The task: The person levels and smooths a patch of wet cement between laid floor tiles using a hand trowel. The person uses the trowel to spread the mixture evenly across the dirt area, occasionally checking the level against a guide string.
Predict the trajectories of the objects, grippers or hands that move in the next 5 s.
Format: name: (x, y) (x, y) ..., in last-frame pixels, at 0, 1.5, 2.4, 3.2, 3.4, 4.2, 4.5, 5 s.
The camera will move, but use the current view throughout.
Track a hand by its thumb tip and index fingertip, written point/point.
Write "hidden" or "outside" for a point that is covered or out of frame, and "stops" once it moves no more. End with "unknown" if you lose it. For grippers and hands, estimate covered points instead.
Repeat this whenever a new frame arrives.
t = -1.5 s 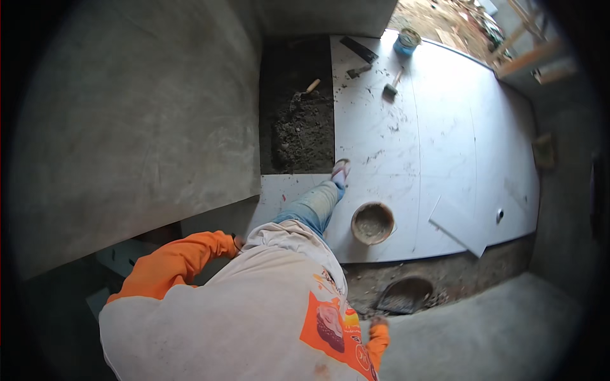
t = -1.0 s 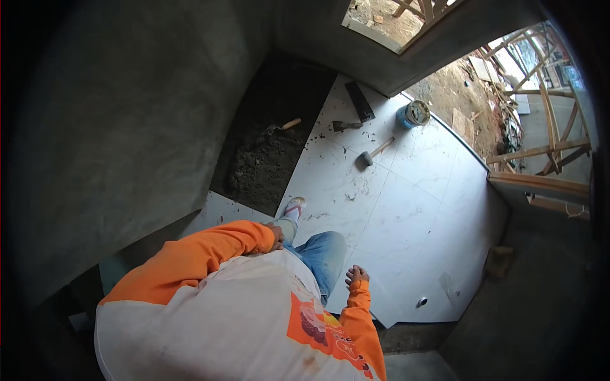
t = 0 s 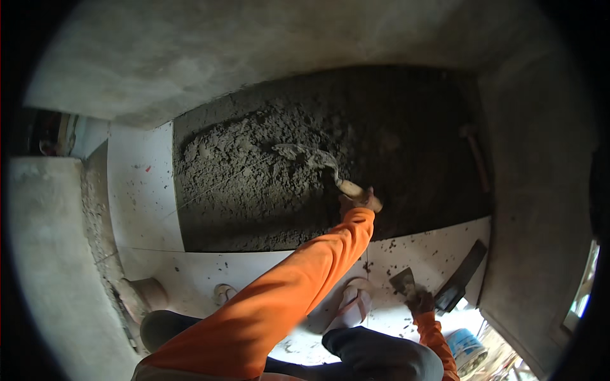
large rounded trowel with pale wooden handle: (326, 166) (253, 219) (240, 201) (235, 201) (234, 207) (257, 217) (257, 217) (269, 216)
small narrow pointed trowel: (407, 289) (264, 227) (280, 222) (276, 223) (272, 223) (273, 235) (264, 233) (353, 135)
left hand: (373, 187)/(346, 196) (252, 257)/(241, 247) (254, 245)/(242, 235) (256, 244)/(237, 231) (259, 249)/(236, 234) (267, 257)/(250, 240) (264, 255)/(249, 238) (269, 257)/(261, 246)
right hand: (405, 301)/(418, 294) (290, 237)/(299, 229) (306, 242)/(309, 223) (299, 243)/(305, 222) (296, 239)/(301, 217) (289, 247)/(291, 237) (288, 245)/(290, 237) (355, 169)/(341, 168)

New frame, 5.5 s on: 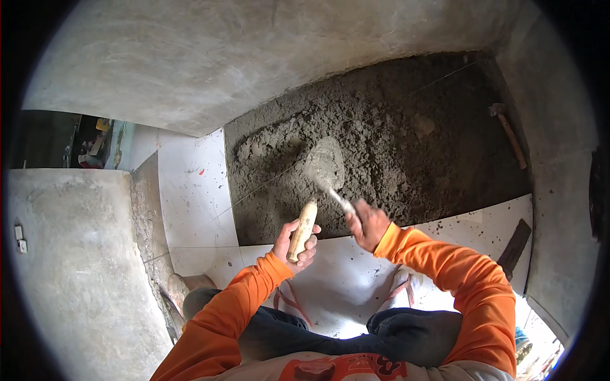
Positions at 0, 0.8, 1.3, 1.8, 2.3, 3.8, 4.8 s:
large rounded trowel with pale wooden handle: (316, 186) (337, 196) (321, 192) (326, 190) (283, 197) (468, 247) (444, 295)
small narrow pointed trowel: (335, 194) (386, 160) (355, 151) (382, 146) (364, 156) (513, 220) (513, 220)
rectangular steel float trowel: (514, 250) (514, 250) (514, 250) (514, 250) (514, 250) (506, 265) (439, 149)
left hand: (297, 222)/(319, 230) (298, 233)/(320, 251) (292, 226)/(315, 240) (289, 231)/(313, 247) (303, 236)/(315, 237) (444, 287)/(435, 275) (270, 187)/(263, 173)
right hand: (350, 214)/(355, 205) (383, 165)/(389, 164) (370, 177)/(374, 174) (388, 165)/(395, 167) (375, 174)/(383, 174) (504, 265)/(512, 275) (435, 150)/(445, 157)

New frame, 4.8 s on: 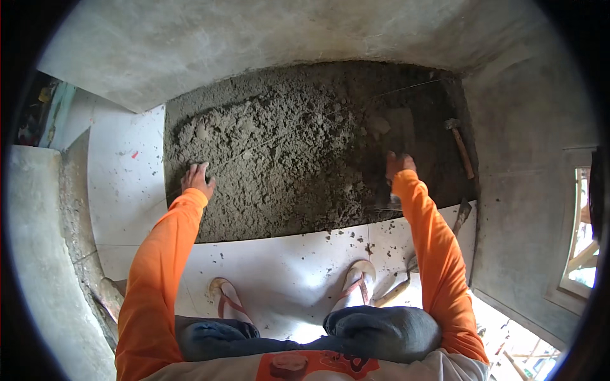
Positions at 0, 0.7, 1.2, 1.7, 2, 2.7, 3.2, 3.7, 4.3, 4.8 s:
rectangular steel float trowel: (400, 152) (369, 136) (350, 105) (392, 105) (374, 112) (281, 120) (242, 131) (231, 131) (196, 141) (231, 192)
thin guide string: (276, 139) (293, 117) (283, 123) (291, 123) (284, 122) (254, 140) (248, 145) (254, 143) (248, 144) (253, 138)
left hand: (209, 177)/(202, 161) (212, 157)/(213, 155) (204, 164)/(203, 162) (213, 159)/(211, 158) (206, 163)/(205, 162) (205, 166)/(204, 162) (205, 165)/(206, 165) (204, 161)/(206, 161) stops
right hand: (388, 152)/(396, 159) (365, 138)/(380, 145) (351, 98)/(348, 114) (384, 100)/(385, 115) (373, 112)/(374, 124) (291, 116)/(294, 130) (278, 122)/(288, 139) (274, 120)/(280, 135) (247, 129)/(255, 139) (267, 180)/(288, 163)

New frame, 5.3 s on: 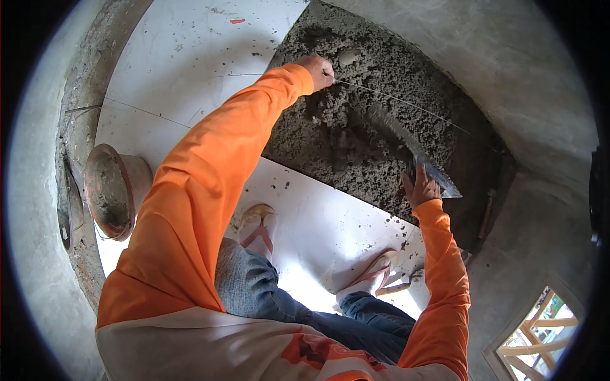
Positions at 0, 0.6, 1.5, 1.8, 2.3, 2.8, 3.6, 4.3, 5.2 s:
rectangular steel float trowel: (413, 154) (376, 175) (359, 188) (347, 156) (380, 186) (395, 191) (399, 165) (362, 62) (343, 35)
thin guide string: (372, 90) (372, 91) (369, 93) (368, 92) (372, 93) (399, 103) (356, 101) (317, 108) (321, 106)
left hand: (333, 79)/(330, 78) (332, 78)/(328, 77) (331, 82)/(328, 80) (327, 80)/(323, 78) (325, 79)/(321, 77) (317, 81)/(313, 79) (323, 96)/(320, 94) (290, 110)/(289, 107) (295, 105)/(292, 104)
right hand: (400, 178)/(415, 165) (368, 199)/(381, 182) (361, 214)/(370, 200) (344, 177)/(361, 166) (389, 209)/(399, 199) (403, 204)/(411, 196) (414, 158)/(399, 169) (373, 73)/(384, 64) (352, 45)/(369, 47)

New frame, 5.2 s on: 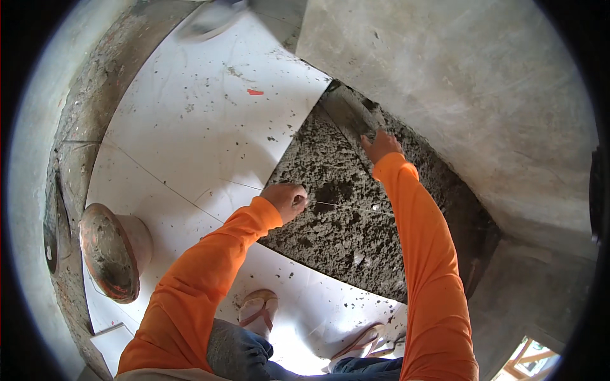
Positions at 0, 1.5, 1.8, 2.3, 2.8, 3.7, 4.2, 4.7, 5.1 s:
rectangular steel float trowel: (356, 124) (351, 143) (333, 192) (361, 126) (375, 107) (315, 192) (383, 209) (349, 217) (314, 217)
thin guide string: (329, 204) (318, 203) (317, 212) (320, 203) (314, 214) (316, 216) (327, 174) stops
left hand: (305, 201)/(301, 198) (283, 200)/(282, 196) (287, 203)/(283, 198) (288, 204)/(283, 197) (282, 222)/(283, 210) (282, 211)/(283, 200) (282, 166)/(288, 162) (280, 163)/(281, 153) (281, 162)/(282, 151)
right hand: (364, 138)/(379, 138) (359, 149)/(372, 142) (349, 198)/(359, 180) (374, 137)/(389, 129) (378, 119)/(389, 110) (334, 203)/(340, 181) (391, 239)/(409, 217) (354, 218)/(365, 218) (317, 216)/(333, 209)

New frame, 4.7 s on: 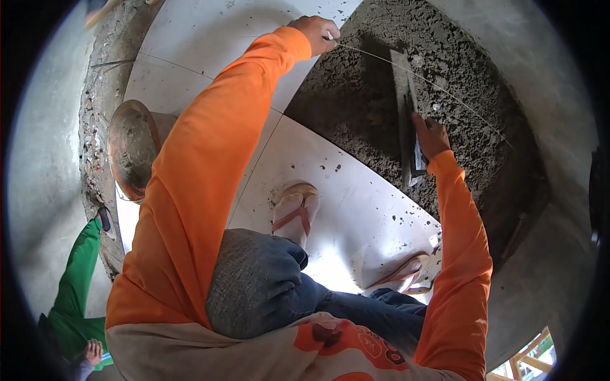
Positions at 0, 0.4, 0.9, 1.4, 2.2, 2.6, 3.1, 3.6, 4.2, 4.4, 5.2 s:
rectangular steel float trowel: (408, 116) (371, 107) (377, 87) (352, 106) (343, 119) (345, 121) (426, 182) (377, 129) (426, 115) (408, 87) (396, 124)
thin guide string: (386, 60) (388, 62) (374, 58) (381, 61) (372, 63) (380, 66) (342, 61) stops
left hand: (334, 45)/(335, 36) (334, 43)/(336, 34) (332, 45)/(334, 36) (337, 46)/(338, 37) (335, 50)/(333, 41) (336, 54)/(337, 45) (324, 96)/(326, 74) (343, 240)/(359, 226) (345, 247)/(359, 241) (346, 238)/(357, 233) (340, 239)/(349, 239)
right hand: (414, 116)/(424, 123) (374, 104)/(391, 103) (392, 98)/(407, 92) (364, 124)/(377, 114) (354, 138)/(369, 128) (355, 137)/(370, 127) (430, 199)/(441, 187) (378, 145)/(395, 138) (426, 137)/(441, 133) (408, 108)/(425, 100) (393, 149)/(411, 137)

